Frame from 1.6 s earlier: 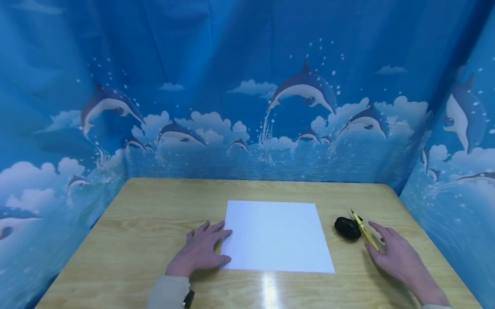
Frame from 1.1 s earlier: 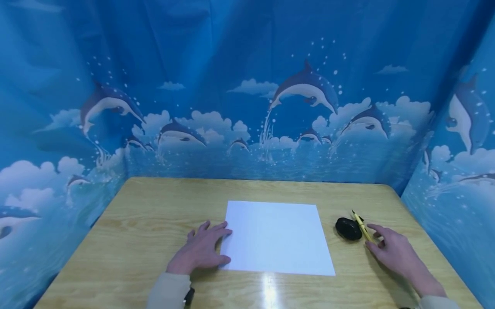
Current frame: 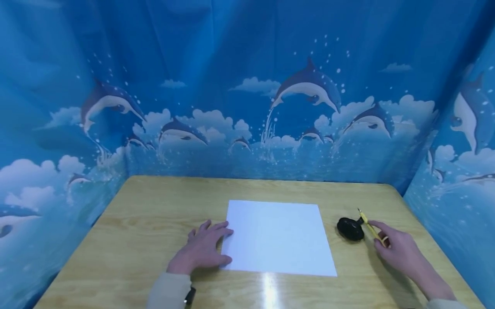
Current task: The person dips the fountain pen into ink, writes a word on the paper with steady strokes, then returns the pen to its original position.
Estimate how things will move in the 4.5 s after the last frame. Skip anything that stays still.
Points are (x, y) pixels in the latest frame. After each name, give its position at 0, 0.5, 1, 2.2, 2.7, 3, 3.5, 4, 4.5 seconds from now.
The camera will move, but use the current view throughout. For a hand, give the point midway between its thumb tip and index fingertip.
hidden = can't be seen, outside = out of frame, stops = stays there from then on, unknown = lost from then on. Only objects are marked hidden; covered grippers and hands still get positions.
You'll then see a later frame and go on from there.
right hand: (371, 233) (369, 238) (369, 235) (362, 230) (359, 228) (361, 228) (358, 229) stops

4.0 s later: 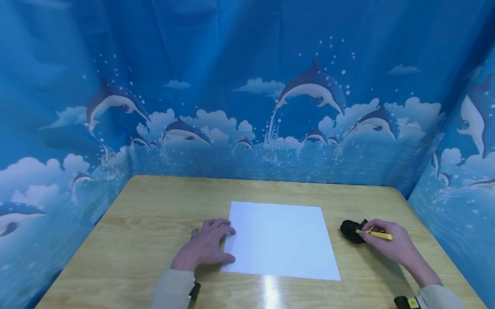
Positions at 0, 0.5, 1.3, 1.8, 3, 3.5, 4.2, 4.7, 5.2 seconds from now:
yellow fountain pen: (376, 234) (376, 234) (375, 233) (378, 232) (327, 224) (305, 220) (280, 215) (269, 214) (264, 216)
right hand: (360, 233) (360, 233) (359, 232) (359, 227) (309, 220) (290, 219) (266, 215) (255, 217) (251, 220)

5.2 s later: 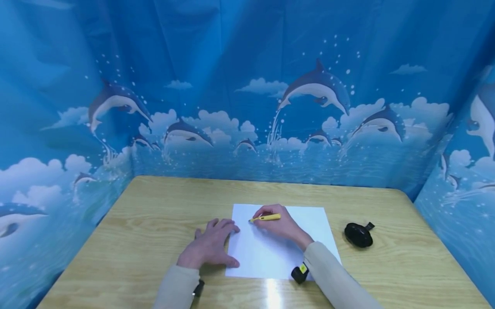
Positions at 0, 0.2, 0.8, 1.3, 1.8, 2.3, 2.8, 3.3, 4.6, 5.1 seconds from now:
yellow fountain pen: (266, 218) (265, 218) (265, 218) (266, 219) (269, 219) (273, 219) (278, 219) (283, 220) (295, 221) (296, 221)
right hand: (253, 222) (253, 223) (251, 223) (253, 224) (256, 224) (260, 224) (265, 224) (271, 224) (281, 224) (284, 224)

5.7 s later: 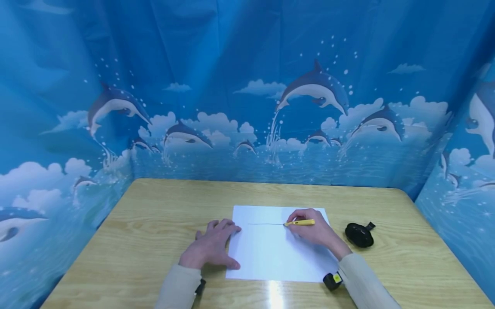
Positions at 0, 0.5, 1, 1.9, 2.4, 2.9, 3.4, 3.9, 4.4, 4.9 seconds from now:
yellow fountain pen: (301, 222) (304, 224) (306, 224) (313, 225) (316, 226) (320, 226) (322, 226) (325, 226) (328, 227) (330, 227)
right hand: (287, 226) (291, 226) (294, 227) (300, 227) (303, 227) (307, 227) (309, 228) (312, 228) (316, 228) (318, 228)

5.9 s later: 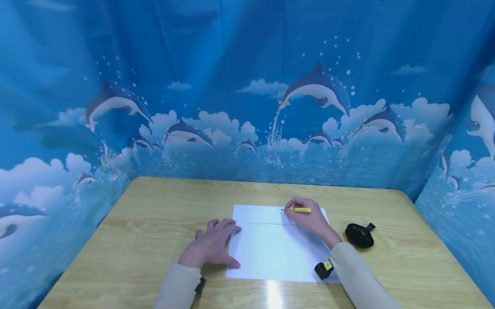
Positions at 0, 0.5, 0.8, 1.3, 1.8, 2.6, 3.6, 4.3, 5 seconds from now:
right hand: (285, 210) (284, 209) (284, 209) (284, 209) (284, 210) (284, 212) (284, 216) (284, 220) (285, 224)

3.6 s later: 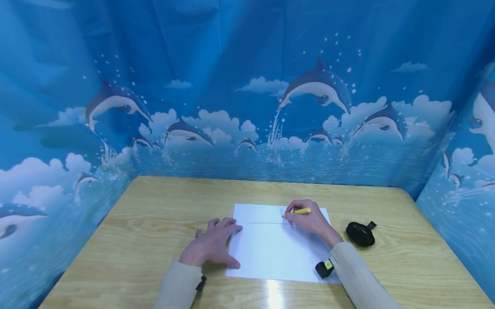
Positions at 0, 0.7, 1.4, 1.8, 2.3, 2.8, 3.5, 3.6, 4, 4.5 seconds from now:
yellow fountain pen: (298, 212) (298, 215) (298, 218) (298, 219) (298, 221) (298, 225) (293, 230) (293, 230) (291, 231) (288, 233)
right hand: (285, 215) (285, 218) (285, 222) (285, 224) (284, 227) (282, 232) (278, 238) (277, 239) (275, 241) (273, 243)

